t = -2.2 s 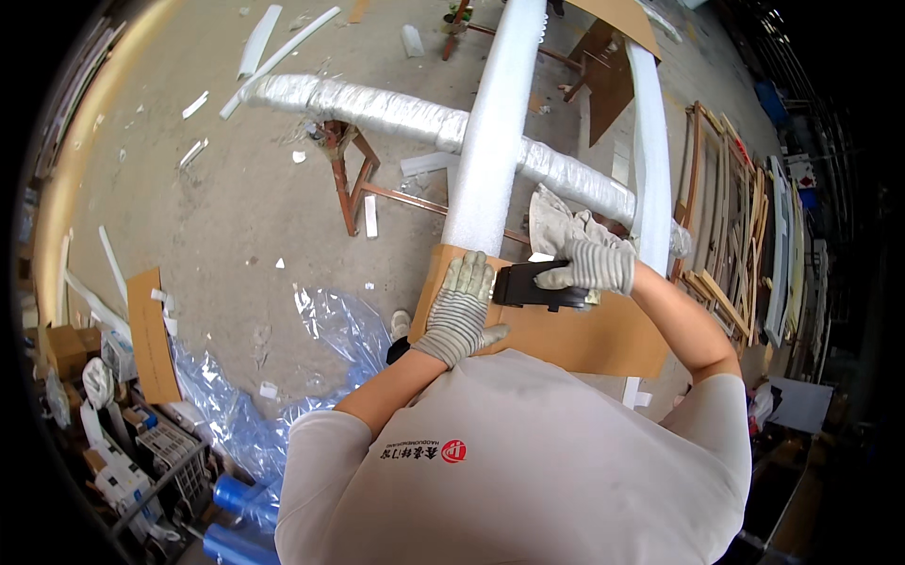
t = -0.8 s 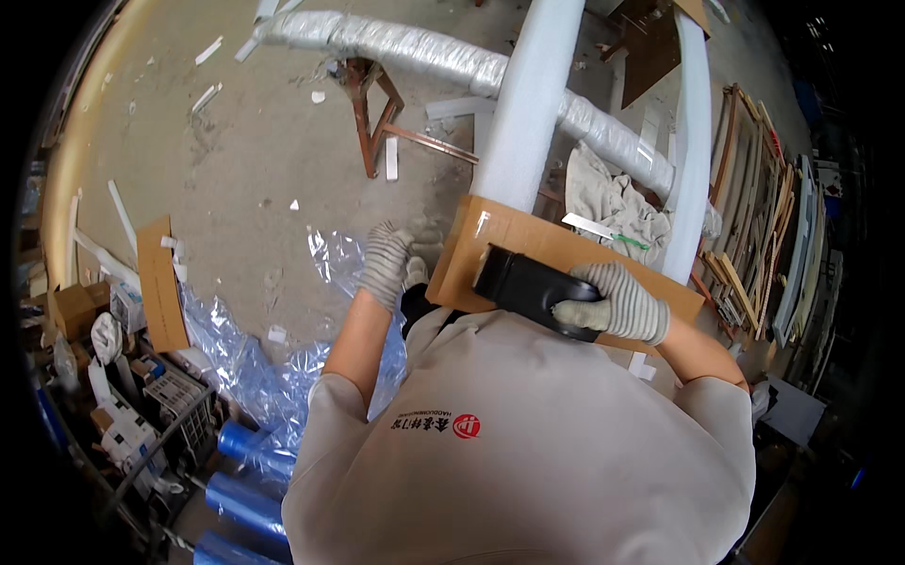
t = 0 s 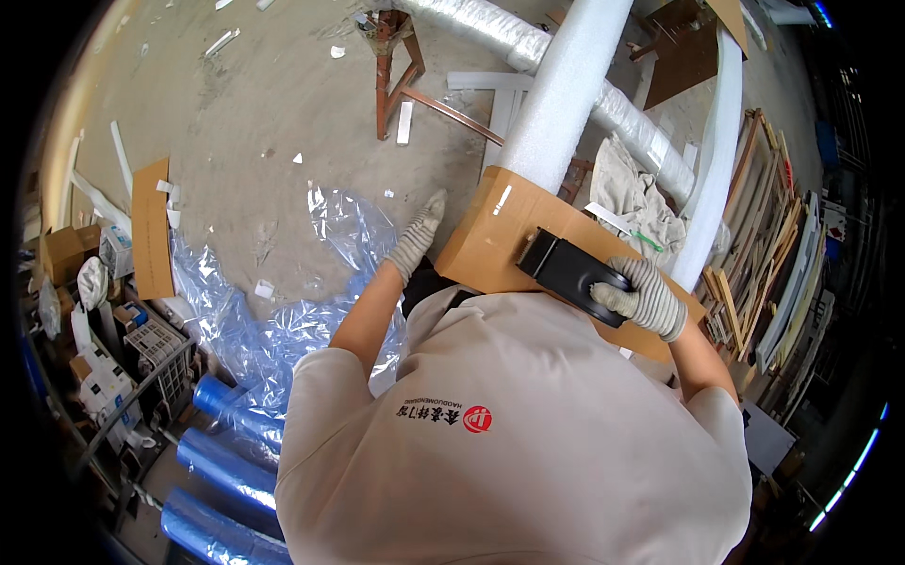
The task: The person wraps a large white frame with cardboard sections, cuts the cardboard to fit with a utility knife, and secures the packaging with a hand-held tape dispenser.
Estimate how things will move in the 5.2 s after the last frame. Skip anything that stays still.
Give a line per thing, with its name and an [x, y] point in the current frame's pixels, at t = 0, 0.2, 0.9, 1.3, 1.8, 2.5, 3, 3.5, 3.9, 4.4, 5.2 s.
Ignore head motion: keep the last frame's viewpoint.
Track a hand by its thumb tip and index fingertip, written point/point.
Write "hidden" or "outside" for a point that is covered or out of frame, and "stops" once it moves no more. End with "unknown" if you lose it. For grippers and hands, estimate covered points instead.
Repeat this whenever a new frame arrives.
black tape dispenser: [573, 275] [593, 290] [586, 272] [596, 303] [702, 274] [701, 211] stops
utility knife with green cord: [614, 222] [614, 222] [614, 222] [614, 222] [614, 222] [614, 222] [652, 232] [668, 357] [660, 353] [654, 357] [648, 339]
folded brown cardboard section: [559, 247] [579, 258] [589, 284] [597, 276] [607, 289] [588, 284] [597, 285] [649, 304] [660, 306] stops
left hand: [451, 205]/[447, 197] [499, 286]/[513, 216] [515, 295]/[540, 224] [522, 296]/[556, 241] [580, 323]/[608, 275] [606, 308]/[619, 282] [609, 310]/[620, 289] [613, 326]/[654, 284] [618, 333]/[661, 285] [623, 331]/[663, 287] [617, 327]/[660, 281]
right hand: [597, 289]/[601, 289] [613, 306]/[618, 301] [576, 279]/[600, 278] [603, 315]/[601, 298] [697, 302]/[702, 289] [647, 233]/[648, 220] [649, 242]/[646, 228] [662, 358]/[654, 363] [655, 349]/[644, 349] [647, 348]/[636, 350] [639, 336]/[631, 336]

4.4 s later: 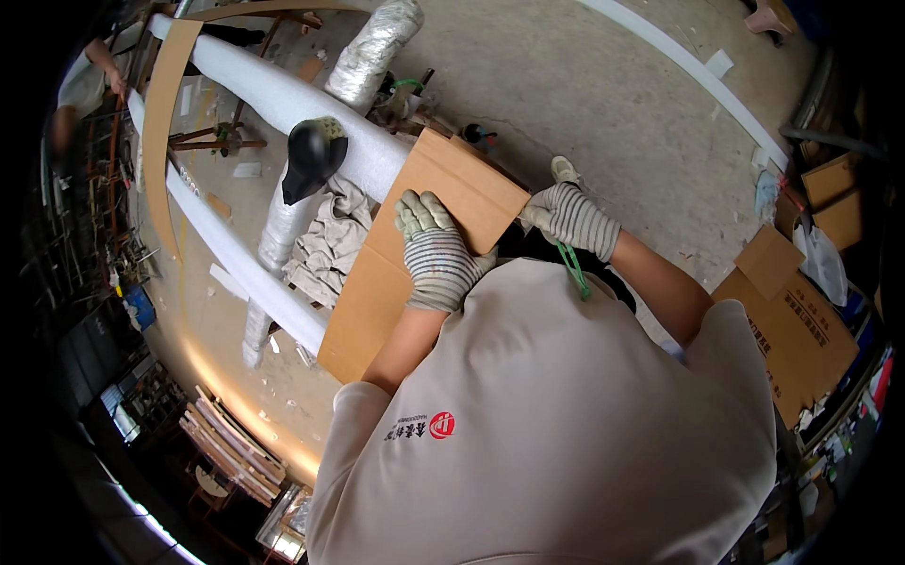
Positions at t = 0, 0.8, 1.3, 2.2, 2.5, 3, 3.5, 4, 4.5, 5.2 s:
utility knife with green cord: [540, 212] [539, 179] [545, 193] [416, 97] [396, 104] [402, 93] stops
folded brown cardboard section: [407, 254] [410, 252] [408, 255] [406, 261] [405, 265] [406, 262] [409, 254] [401, 251] [392, 286] [403, 300]
left hand: [489, 246]/[424, 193] [481, 253]/[416, 198] [486, 257]/[418, 203] [492, 254]/[430, 202] [494, 254]/[432, 202] [493, 252]/[431, 199] [497, 243]/[487, 186] [502, 228]/[479, 203] [506, 209]/[490, 177] [334, 352]/[362, 341]
right hand: [525, 214]/[526, 230] [541, 181]/[543, 186] [543, 194]/[545, 203] [416, 103]/[417, 109] [394, 107]/[394, 97] [547, 218]/[525, 193] [486, 175]/[485, 164] [468, 151]/[448, 168] [432, 169]/[443, 179] [441, 155]/[453, 158]

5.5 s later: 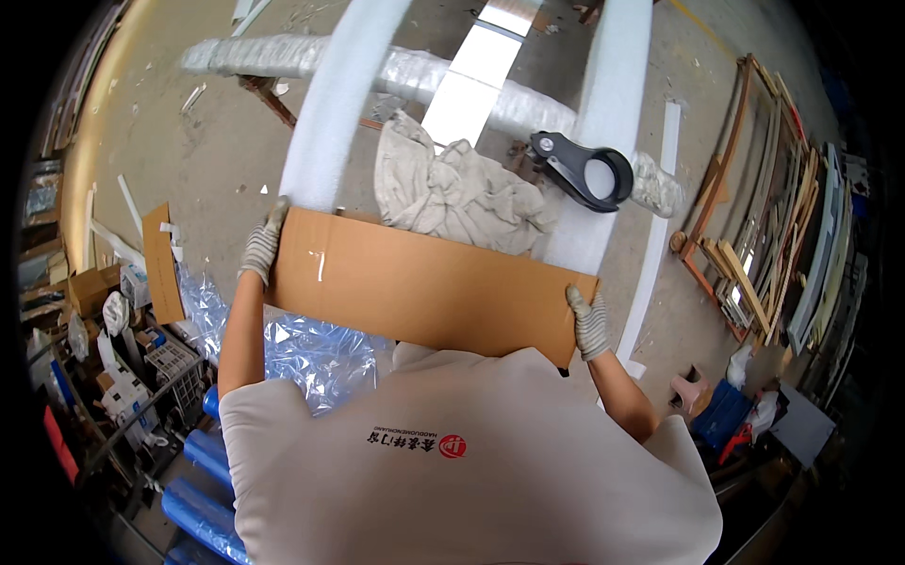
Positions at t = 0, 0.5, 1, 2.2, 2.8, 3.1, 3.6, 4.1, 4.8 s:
black tape dispenser: [583, 171] [583, 171] [583, 171] [583, 171] [583, 171] [583, 171] [560, 162] [602, 261] [576, 289]
folded brown cardboard section: [427, 287] [451, 300] [423, 281] [417, 266] [417, 283] [420, 284] [414, 275] [413, 284] [413, 302]
left hand: [285, 201]/[275, 212] [544, 325]/[521, 271] [559, 323]/[527, 270] [302, 208]/[302, 219] [501, 308]/[429, 262] [546, 321]/[484, 261] [561, 325]/[500, 262] [558, 321]/[496, 259] [536, 280]/[548, 283]
right hand: [571, 287]/[569, 276] [544, 282]/[540, 276] [554, 265]/[530, 251] [570, 273]/[556, 265] [547, 274]/[538, 259] [543, 269]/[539, 252] [555, 186]/[572, 149] [649, 272]/[607, 270] [598, 312]/[593, 295]

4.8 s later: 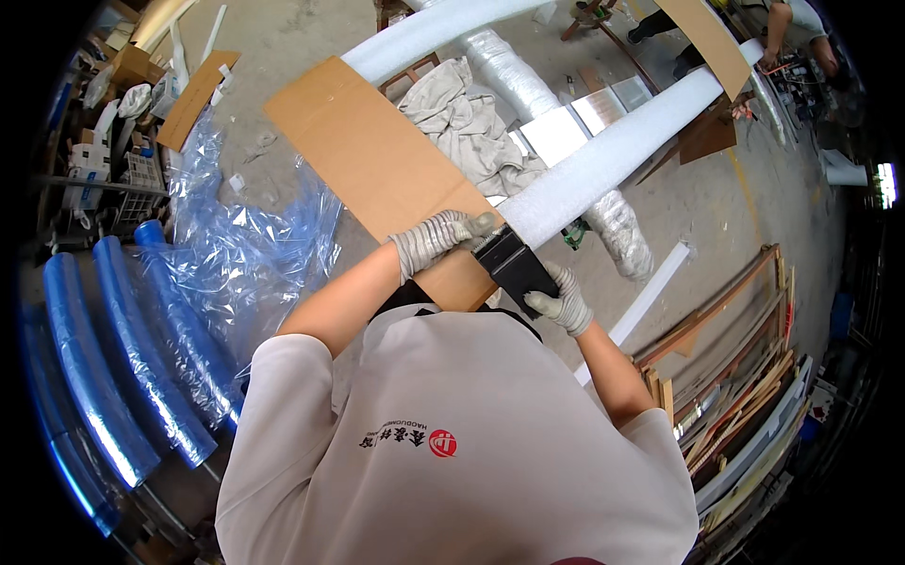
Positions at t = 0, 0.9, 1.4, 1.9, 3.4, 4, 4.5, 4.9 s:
black tape dispenser: [518, 271] [541, 289] [524, 286] [514, 291] hidden [544, 295] [532, 321] [510, 342]
folded brown cardboard section: [385, 177] [395, 182] [399, 184] [396, 191] [382, 202] [453, 198] [445, 201] [419, 201]
left hand: [490, 219]/[498, 244] [486, 226]/[481, 219] [374, 190]/[315, 175] [448, 273]/[469, 290] [408, 240]/[432, 246] [492, 281]/[507, 241] [538, 318]/[521, 288] [469, 287]/[465, 287]
right hand: [528, 297]/[530, 284] [551, 302]/[553, 297] [525, 300]/[532, 297] [517, 308]/[528, 301] [444, 271]/[448, 266] [562, 294]/[539, 291] [533, 348]/[540, 331] [529, 364]/[531, 362]

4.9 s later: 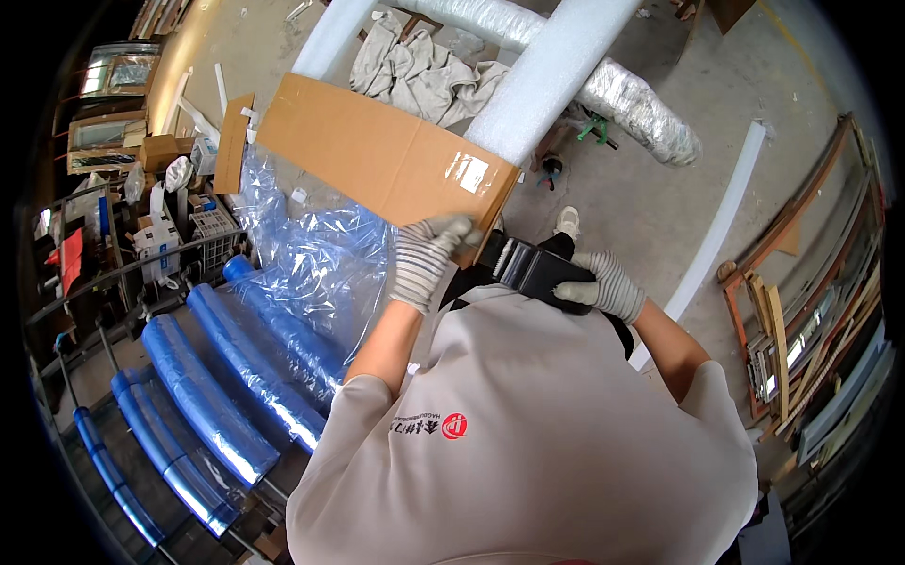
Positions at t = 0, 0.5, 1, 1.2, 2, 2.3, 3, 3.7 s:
black tape dispenser: [537, 271] [525, 237] [535, 232] [563, 218] [656, 170] [559, 153] hidden hidden
folded brown cardboard section: [382, 158] [383, 165] [384, 174] [387, 166] [383, 156] [379, 153] [375, 159] [460, 78]
left hand: [466, 222]/[467, 223] [374, 216]/[407, 219] [463, 234]/[490, 247] [462, 215]/[489, 212] [410, 221]/[427, 207] [412, 222]/[428, 211] [332, 168]/[286, 180] [688, 14]/outside
right hand: [558, 293]/[569, 289] [534, 254]/[544, 237] [537, 238]/[552, 237] [484, 210]/[492, 205] [652, 169]/[655, 180] [574, 127]/[578, 130] [600, 185]/[598, 184] [738, 183]/[733, 185]

